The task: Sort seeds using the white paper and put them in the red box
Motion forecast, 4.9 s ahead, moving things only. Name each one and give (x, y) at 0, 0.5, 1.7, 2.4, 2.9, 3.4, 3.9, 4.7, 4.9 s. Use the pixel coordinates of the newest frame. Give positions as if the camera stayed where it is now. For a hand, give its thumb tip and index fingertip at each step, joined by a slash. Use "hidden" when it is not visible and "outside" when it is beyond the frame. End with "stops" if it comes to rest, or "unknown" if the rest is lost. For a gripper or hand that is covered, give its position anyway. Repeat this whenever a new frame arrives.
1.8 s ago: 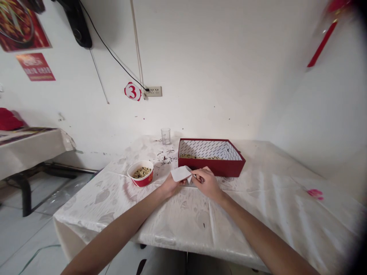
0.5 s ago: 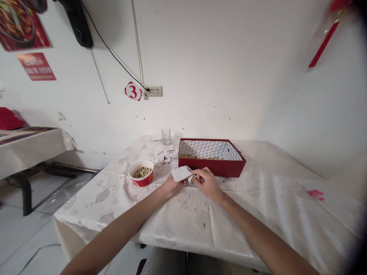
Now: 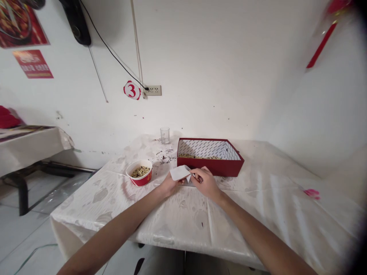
white paper tissue: (181, 173) (182, 173) hidden (187, 184) (188, 184) (188, 183) (189, 182) stops
right hand: (191, 175)/(189, 175) (192, 173)/(191, 172) (152, 165)/(151, 165) (198, 151)/(200, 148) (206, 166)/(203, 165) (204, 165)/(203, 165) (187, 158)/(191, 161) (195, 176)/(194, 177) (195, 175)/(194, 176)

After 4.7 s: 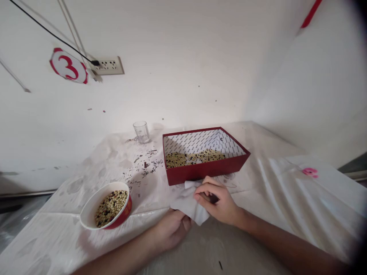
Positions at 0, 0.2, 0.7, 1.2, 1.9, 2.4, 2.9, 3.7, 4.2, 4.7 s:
white paper tissue: (191, 202) (193, 204) (191, 209) (190, 203) (191, 203) (191, 210) (192, 212) (193, 212) (182, 204) (191, 216)
left hand: (197, 207)/(200, 193) (195, 205)/(199, 192) (195, 208)/(195, 199) (197, 210)/(197, 194) (195, 205)/(198, 193) (199, 211)/(198, 199) (196, 204)/(195, 202) (195, 203)/(196, 210) (182, 195)/(190, 194) (195, 203)/(201, 198)
right hand: (197, 196)/(196, 198) (197, 195)/(196, 196) (199, 199)/(195, 199) (200, 201)/(195, 199) (200, 202)/(194, 195) (199, 205)/(196, 201) (197, 203)/(194, 199) (197, 203)/(195, 201) (161, 207)/(157, 209) (123, 188)/(131, 185)

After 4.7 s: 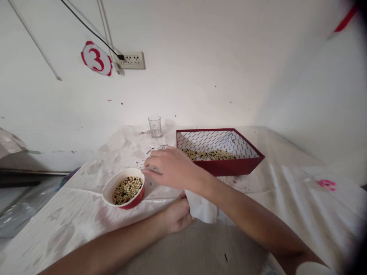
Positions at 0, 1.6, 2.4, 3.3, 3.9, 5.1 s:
left hand: (207, 194)/(212, 192) (207, 207)/(212, 207) (206, 204)/(210, 206) (206, 202)/(211, 204) (204, 196)/(203, 196) (207, 204)/(200, 196)
right hand: (144, 171)/(149, 170) (222, 153)/(221, 151) (222, 153)/(221, 150) (216, 141)/(217, 142) (212, 192)/(209, 192) (211, 200)/(206, 195)

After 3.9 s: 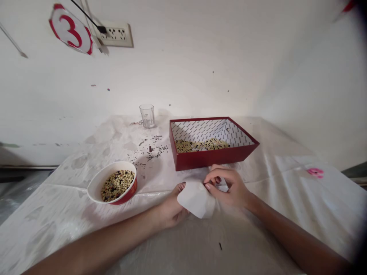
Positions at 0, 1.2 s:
left hand: (200, 189)/(198, 189) (202, 197)/(195, 189)
right hand: (207, 185)/(205, 185) (206, 193)/(202, 188)

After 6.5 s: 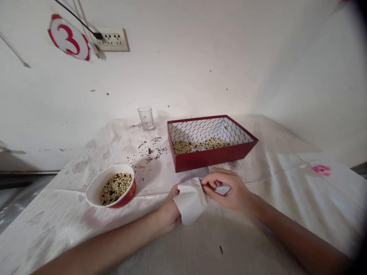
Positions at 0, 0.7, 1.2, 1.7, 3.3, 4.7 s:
white paper tissue: (192, 199) (190, 202) (191, 200) (190, 201) (193, 206) (195, 206)
left hand: (195, 191)/(191, 186) (197, 190)/(193, 189) (197, 188)/(200, 187) (195, 188)/(199, 186) (195, 180)/(204, 179) (199, 194)/(208, 193)
right hand: (206, 187)/(203, 187) (204, 188)/(201, 187) (203, 186)/(199, 185) (204, 189)/(198, 185) (119, 172)/(127, 166) (192, 146)/(195, 143)

